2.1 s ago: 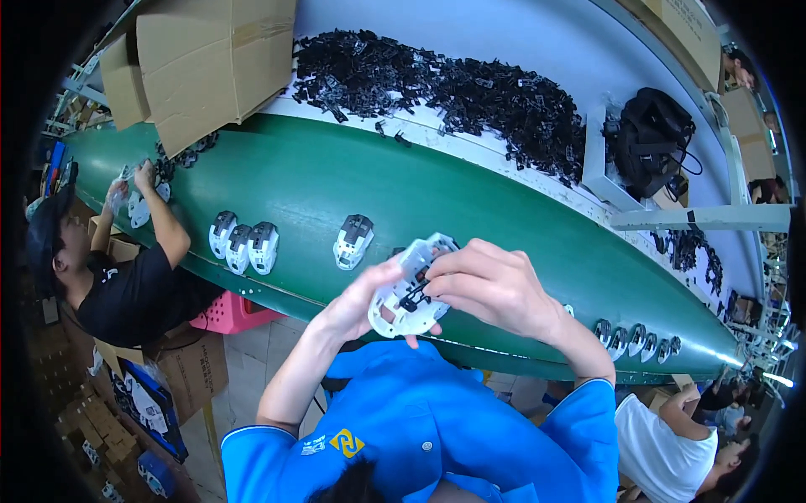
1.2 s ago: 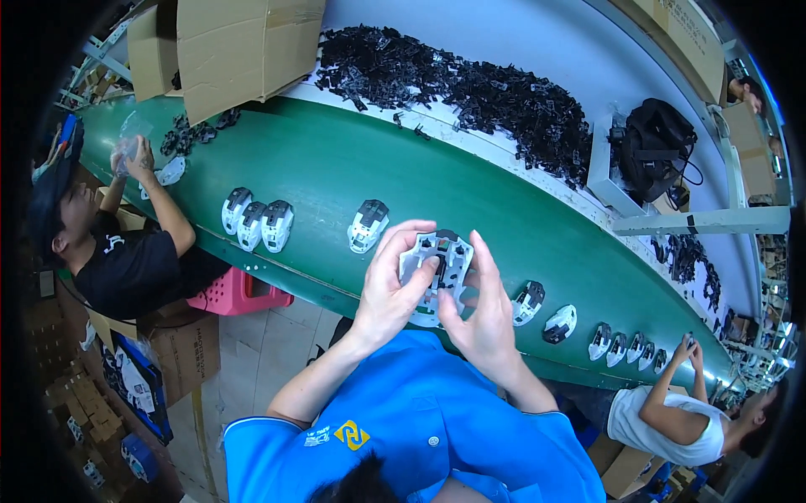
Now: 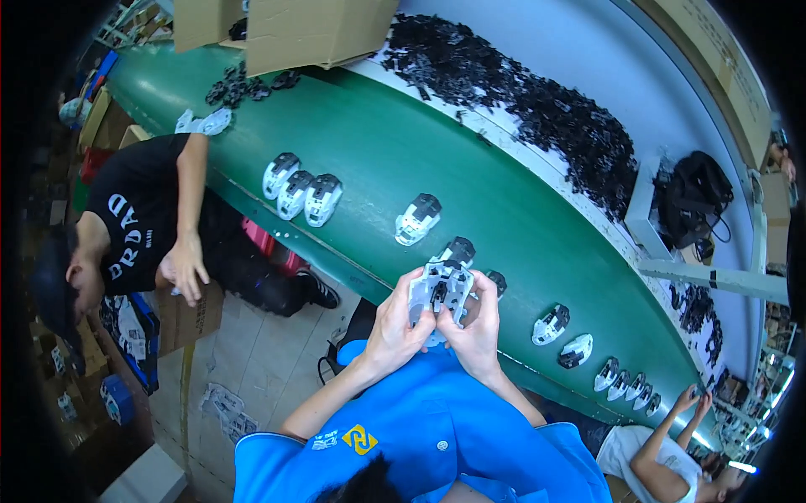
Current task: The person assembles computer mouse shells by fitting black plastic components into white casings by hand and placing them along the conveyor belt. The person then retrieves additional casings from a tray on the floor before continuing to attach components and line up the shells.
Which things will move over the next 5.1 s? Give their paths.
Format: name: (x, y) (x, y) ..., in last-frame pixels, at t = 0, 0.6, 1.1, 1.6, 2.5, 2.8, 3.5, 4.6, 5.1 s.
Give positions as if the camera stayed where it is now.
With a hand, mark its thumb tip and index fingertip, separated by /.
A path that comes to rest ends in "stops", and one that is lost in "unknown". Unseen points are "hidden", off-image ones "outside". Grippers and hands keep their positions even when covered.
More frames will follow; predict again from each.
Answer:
white and black mouse shell: (440, 296) (368, 189) (372, 202) (372, 202) (372, 202) (372, 202) hidden hidden hidden
white and black mouse shell: (322, 200) (322, 200) (322, 200) (334, 199) (346, 256) (347, 258) (233, 271) (128, 318) (135, 366)
small black plastic component: hidden hidden (488, 149) (485, 164) (335, 250) (344, 263) (229, 269) (127, 318) (135, 365)
left hand: (428, 310)/(422, 269) (357, 209)/(359, 181) (338, 222)/(315, 191) (332, 210)/(325, 191) (319, 262)/(333, 215) (314, 268)/(335, 217) (222, 280)/(217, 257) (133, 326)/(121, 332) (141, 371)/(134, 376)
right hand: (434, 310)/(459, 273) (482, 161)/(491, 151) (485, 150)/(488, 149) (485, 162)/(486, 160) (365, 260)/(348, 250) (369, 266)/(353, 256) (229, 284)/(194, 245) (134, 319)/(125, 309) (140, 364)/(131, 359)

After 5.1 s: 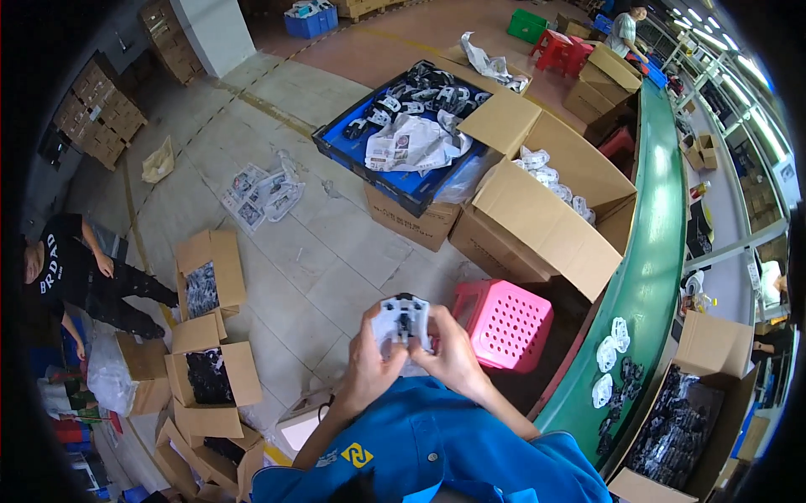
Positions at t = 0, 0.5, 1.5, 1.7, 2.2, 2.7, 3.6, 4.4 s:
white and black mouse shell: (403, 327) (297, 269) (313, 221) (304, 206) (283, 196) (273, 176) (277, 168) (184, 225)
blue tray of casings with newspaper: (409, 132) (409, 132) (366, 132) (368, 127) (370, 142) (330, 142) (318, 150) (216, 195)
left hand: (396, 344)/(381, 306) (289, 282)/(288, 276) (309, 232)/(313, 231) (301, 215)/(306, 213) (284, 197)/(285, 203) (273, 183)/(268, 184) (276, 180)/(267, 174) (185, 243)/(176, 239)
right hand: (408, 346)/(413, 312) (452, 184)/(451, 183) (409, 182)/(408, 189) (403, 188)/(402, 195) (404, 203)/(404, 210) (396, 204)/(399, 211) (357, 202)/(365, 208) (312, 185)/(321, 190)

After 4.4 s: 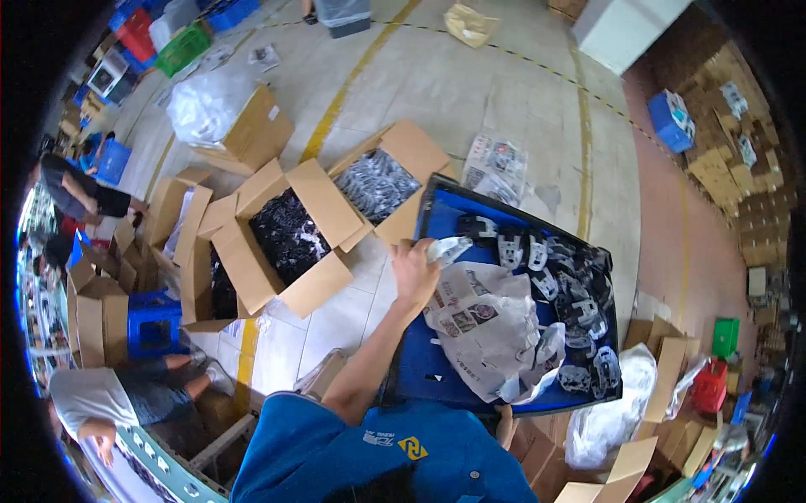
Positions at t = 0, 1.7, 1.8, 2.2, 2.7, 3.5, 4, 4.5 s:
white and black mouse shell: (448, 250) (311, 265) (328, 258) (382, 255) (416, 298) (477, 312) (466, 431) (489, 434)
blue tray of casings with newspaper: (510, 308) (370, 192) (370, 192) (370, 192) (370, 192) hidden hidden hidden
cardboard box with clear plastic bag of parts: (604, 415) (604, 415) (604, 415) (604, 415) (580, 388) (504, 383) stops
left hand: (426, 265)/(424, 244) (303, 270)/(310, 270) (310, 261)/(314, 262) (366, 247)/(363, 250) (411, 279)/(406, 282) (470, 294)/(473, 293) (462, 414)/(465, 410) (490, 425)/(489, 418)
right hand: (544, 421)/(540, 421) (388, 281)/(389, 282) (398, 309)/(399, 311) (466, 388)/(479, 397) (549, 389)/(546, 388) (466, 359)/(469, 356) (363, 463)/(368, 462) (266, 451)/(269, 449)

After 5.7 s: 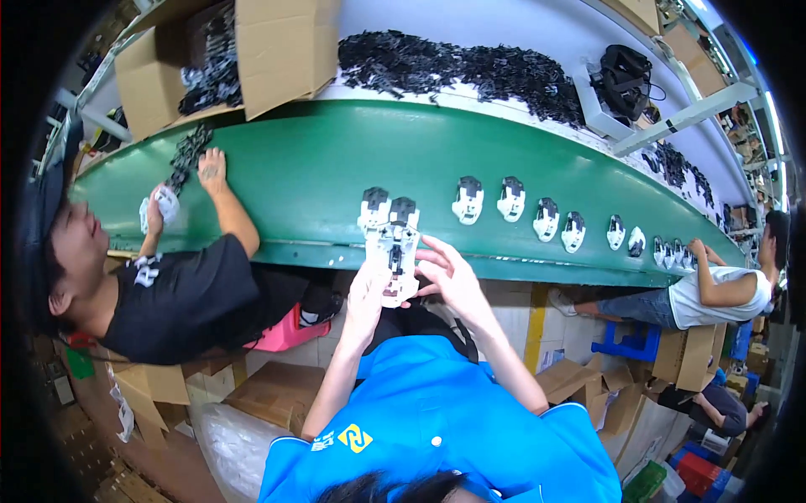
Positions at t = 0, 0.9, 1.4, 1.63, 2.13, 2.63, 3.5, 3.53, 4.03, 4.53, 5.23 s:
white and black mouse shell: (469, 200) (469, 200) (469, 200) (457, 180) (471, 159) stops
white and black mouse shell: (394, 265) (543, 168) (493, 144) (494, 144) (500, 150) stops
white and black mouse shell: (403, 215) (403, 215) (403, 215) (403, 215) (403, 215) (417, 213) (520, 156) (520, 157) (508, 152) (508, 169) (454, 161)
small black plastic component: hidden hidden hidden hidden hidden (479, 86) (520, 140) (521, 141) (510, 151) (507, 168) hidden
left hand: (382, 273)/(391, 258) (398, 222)/(398, 203) (481, 219)/(457, 185) (463, 206)/(436, 178) (390, 263)/(371, 245) (429, 234)/(398, 202) (515, 158)/(503, 140) (513, 157)/(504, 140) (500, 149)/(492, 135) (501, 175)/(490, 155) (436, 174)/(427, 154)
right hand: (418, 268)/(421, 240) (529, 187)/(527, 184) (478, 166)/(477, 160) (487, 174)/(496, 162) (483, 100)/(485, 101) (480, 86)/(480, 88) (529, 154)/(530, 135) (531, 155)/(531, 134) (524, 175)/(530, 132) (510, 185)/(515, 157) (474, 168)/(468, 147)

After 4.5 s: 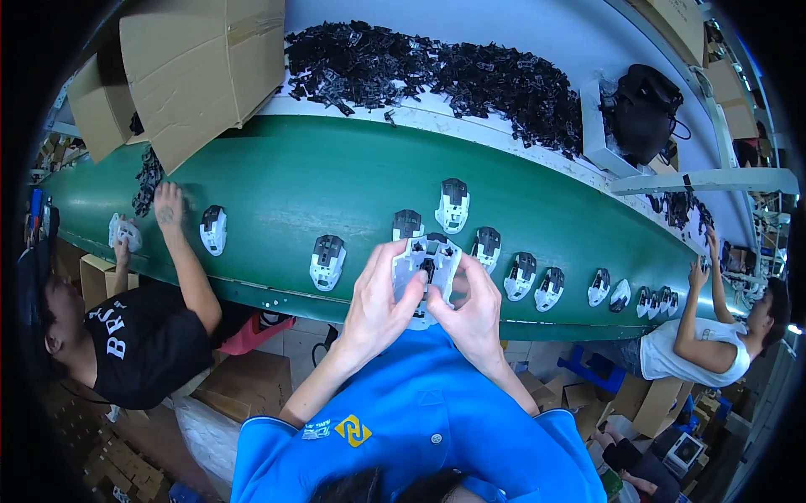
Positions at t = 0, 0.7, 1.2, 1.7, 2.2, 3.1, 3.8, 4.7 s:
white and black mouse shell: (426, 277) (375, 240) (366, 215) (386, 220) stops
white and black mouse shell: (327, 262) (327, 262) (327, 262) (314, 262) (384, 273) (404, 277) (414, 268) (332, 238)
small black plastic component: hidden hidden (387, 119) (410, 191) (382, 269) (404, 273) (411, 266) hidden
left hand: (416, 282)/(408, 249) (355, 246)/(348, 218) (369, 251)/(357, 217) (329, 274)/(300, 253) (364, 313)/(373, 237) (392, 278)/(394, 246) (397, 284)/(388, 243) (332, 273)/(315, 248)
right hand: (427, 292)/(443, 251) (399, 246)/(399, 212) (385, 115)/(389, 116) (413, 186)/(415, 183) (390, 278)/(398, 264) (413, 296)/(428, 239) (407, 282)/(429, 244) (408, 108)/(407, 93)

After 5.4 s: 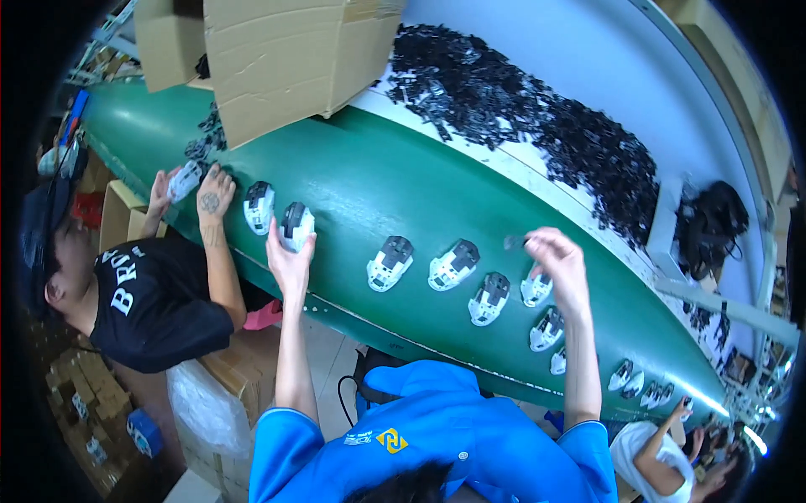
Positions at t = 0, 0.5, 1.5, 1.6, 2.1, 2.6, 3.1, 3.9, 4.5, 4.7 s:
white and black mouse shell: (296, 228) (459, 399) (470, 371) (471, 369) (494, 379) (502, 384) (494, 366) (475, 370) (417, 311) (449, 358)
small black plastic component: (514, 243) (468, 399) (482, 380) (487, 378) (501, 383) (501, 374) (495, 357) (474, 367) hidden hidden
left hand: (308, 240)/(276, 221) (449, 380)/(479, 353) (447, 381)/(452, 327) (447, 378)/(452, 327) (472, 381)/(481, 345) (485, 381)/(496, 350) (483, 358)/(486, 336) (456, 380)/(460, 347) (397, 322)/(399, 291) (428, 359)/(443, 335)
right hand: (527, 247)/(523, 239) (498, 405)/(480, 399) (486, 410)/(492, 404) (487, 406)/(494, 401) (498, 414)/(504, 398) (509, 407)/(506, 388) (484, 373)/(525, 337) (468, 381)/(490, 353) (481, 352)/(493, 324) (530, 348)/(540, 333)

